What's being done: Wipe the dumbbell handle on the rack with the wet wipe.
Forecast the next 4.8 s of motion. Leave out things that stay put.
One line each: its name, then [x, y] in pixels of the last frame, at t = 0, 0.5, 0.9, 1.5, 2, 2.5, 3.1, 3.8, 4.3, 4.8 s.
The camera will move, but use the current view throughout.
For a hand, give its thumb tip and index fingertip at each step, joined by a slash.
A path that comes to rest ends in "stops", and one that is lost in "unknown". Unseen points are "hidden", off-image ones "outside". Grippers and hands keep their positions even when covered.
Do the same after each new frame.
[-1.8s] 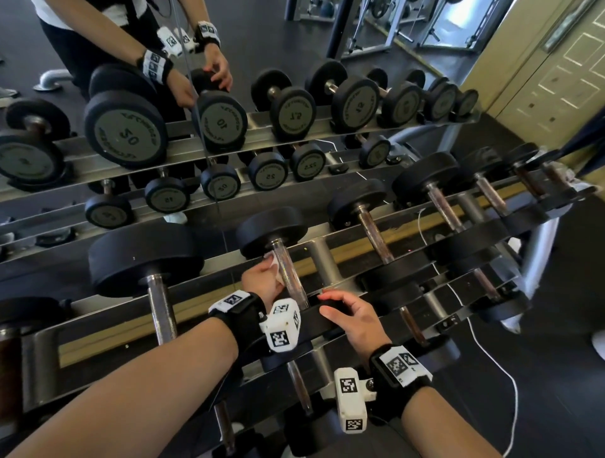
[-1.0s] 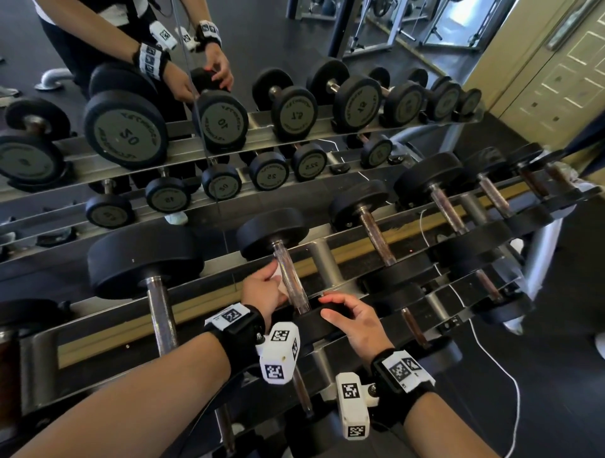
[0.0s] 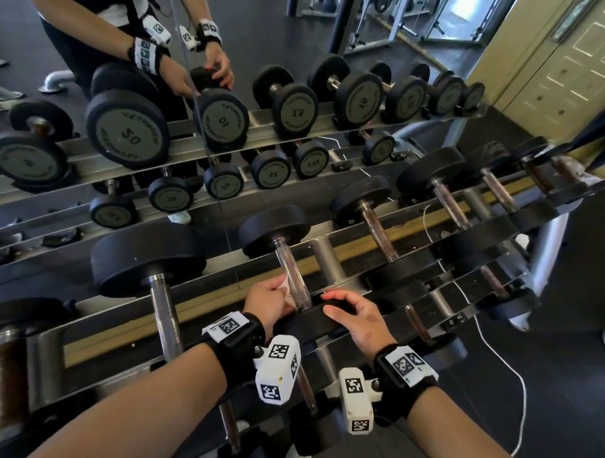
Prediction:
white wet wipe: [286, 291] [286, 276] [282, 260] [273, 256] [281, 286] [287, 292] [288, 291] [329, 265] [306, 259] [297, 277]
left hand: [283, 292]/[289, 275] [292, 285]/[300, 275] [283, 265]/[288, 256] [278, 264]/[282, 256] [272, 288]/[282, 276] [279, 294]/[292, 284] [271, 282]/[284, 263] [287, 298]/[281, 291] [298, 314]/[285, 305] [300, 315]/[286, 309]
right hand: [327, 310]/[324, 297] [325, 310]/[324, 298] [325, 309]/[325, 298] [328, 309]/[325, 297] [328, 309]/[324, 297] [326, 310]/[323, 298] [303, 302]/[306, 264] [327, 254]/[333, 253] [298, 254]/[294, 250] [298, 279]/[290, 279]

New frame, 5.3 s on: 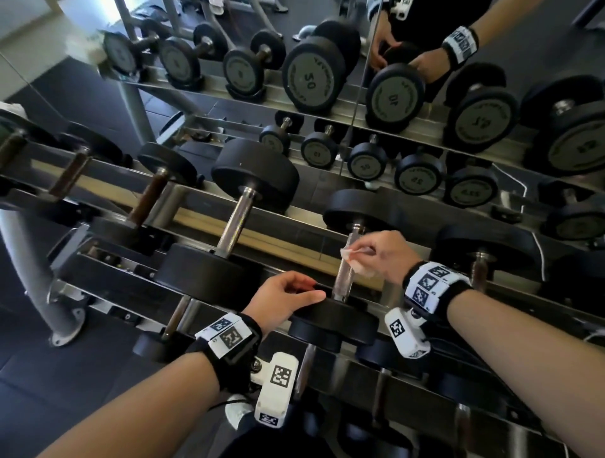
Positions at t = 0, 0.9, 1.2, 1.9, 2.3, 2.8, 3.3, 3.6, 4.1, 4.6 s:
white wet wipe: [355, 260] [349, 250] [343, 280] [347, 277] [349, 277] [379, 263] [363, 285] [368, 259] [370, 255] [369, 277]
right hand: [347, 257]/[346, 255] [347, 260]/[340, 253] [343, 291]/[335, 284] [342, 285]/[336, 278] [344, 283]/[341, 279] [383, 256]/[386, 258] [364, 278]/[354, 272] [365, 253]/[362, 242] [377, 246]/[365, 238] [379, 269]/[363, 265]

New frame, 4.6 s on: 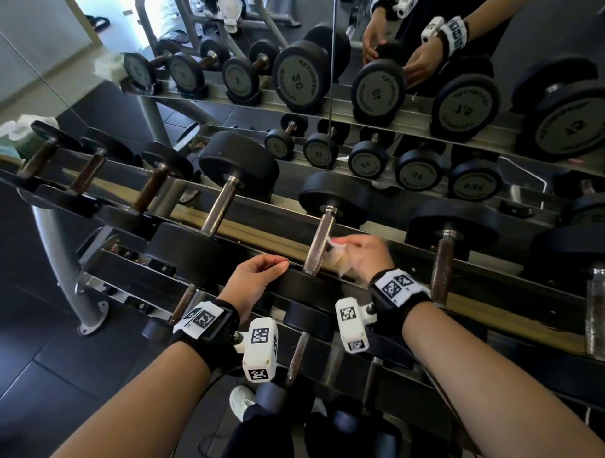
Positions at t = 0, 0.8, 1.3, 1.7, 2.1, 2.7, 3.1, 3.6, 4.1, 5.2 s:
white wet wipe: [337, 254] [324, 243] [335, 231] [322, 260] [327, 233] [326, 242] [331, 233] [318, 259] [393, 260] [479, 286]
left hand: [284, 265]/[287, 261] [285, 264]/[288, 262] [285, 264]/[287, 261] [286, 263]/[288, 261] [285, 264]/[287, 261] [285, 263]/[287, 261] [285, 263]/[286, 262] [285, 265]/[287, 264] [297, 259]/[301, 246] [449, 317]/[419, 298]
right hand: [345, 246]/[331, 242] [327, 252]/[315, 242] [333, 225]/[327, 217] [326, 256]/[314, 253] [326, 234]/[320, 226] [323, 244]/[312, 237] [330, 228]/[321, 221] [316, 269]/[308, 265] [395, 243]/[387, 240] [495, 283]/[497, 269]

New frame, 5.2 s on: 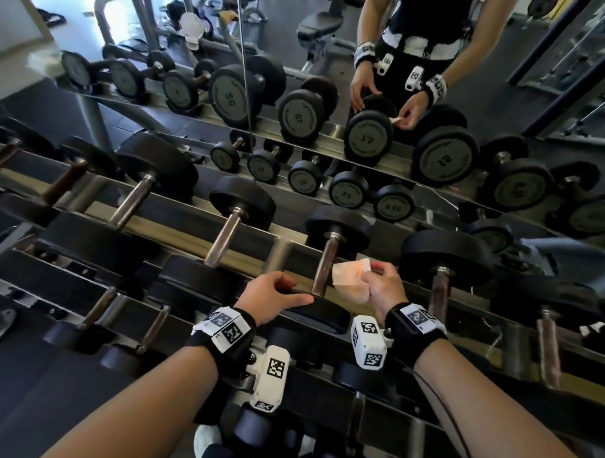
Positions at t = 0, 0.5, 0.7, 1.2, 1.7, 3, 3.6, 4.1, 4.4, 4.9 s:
white wet wipe: [352, 280] [348, 261] [343, 261] [346, 262] [336, 284] [331, 289] [327, 291] [336, 271] [342, 285] [343, 257]
right hand: [363, 277]/[366, 265] [350, 266]/[346, 252] [336, 261]/[338, 255] [348, 253]/[342, 253] [329, 285]/[322, 284] [323, 294]/[316, 292] [319, 296]/[314, 297] [339, 267]/[332, 256] [349, 280]/[341, 274] [347, 252]/[344, 248]

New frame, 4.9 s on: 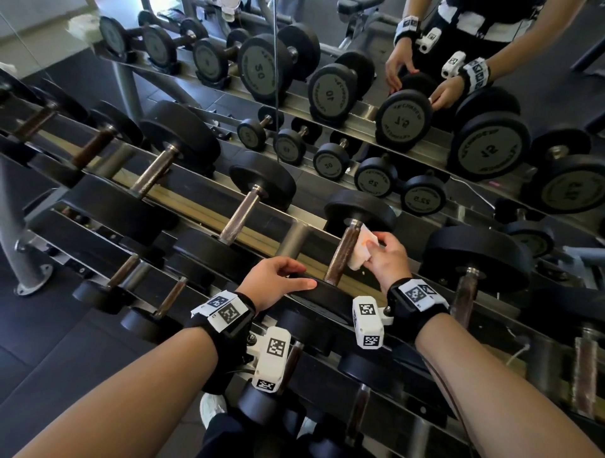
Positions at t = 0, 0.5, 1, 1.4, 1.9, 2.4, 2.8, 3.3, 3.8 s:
white wet wipe: [362, 246] [360, 245] [351, 255] [356, 226] [339, 248] [339, 253] [330, 268] [331, 264] [337, 248]
right hand: [366, 242]/[364, 237] [358, 240]/[357, 235] [351, 248]/[343, 245] [350, 217]/[355, 218] [352, 257]/[339, 252] [362, 260]/[328, 243] [363, 280]/[323, 277] [348, 278]/[322, 266] [361, 263]/[327, 249]

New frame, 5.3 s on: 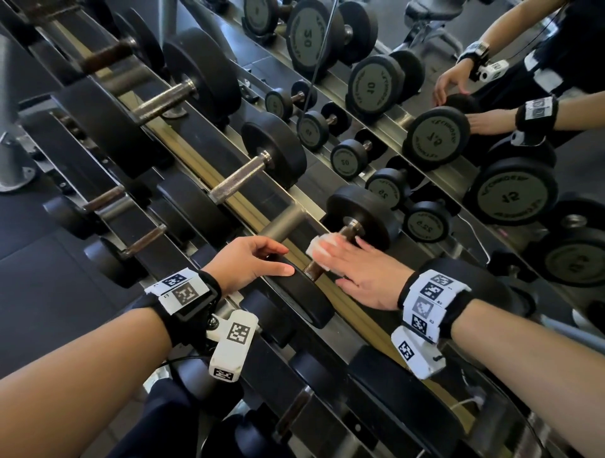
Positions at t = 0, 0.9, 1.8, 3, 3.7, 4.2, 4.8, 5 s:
white wet wipe: [323, 248] [316, 255] [311, 271] [337, 264] [339, 251] [329, 265] [331, 265] [345, 250]
right hand: [338, 282]/[312, 250] [324, 260]/[314, 259] [322, 277]/[301, 267] [340, 277]/[331, 258] [329, 256]/[330, 244] [319, 267]/[334, 249] [324, 268]/[332, 251] [339, 251]/[347, 238]

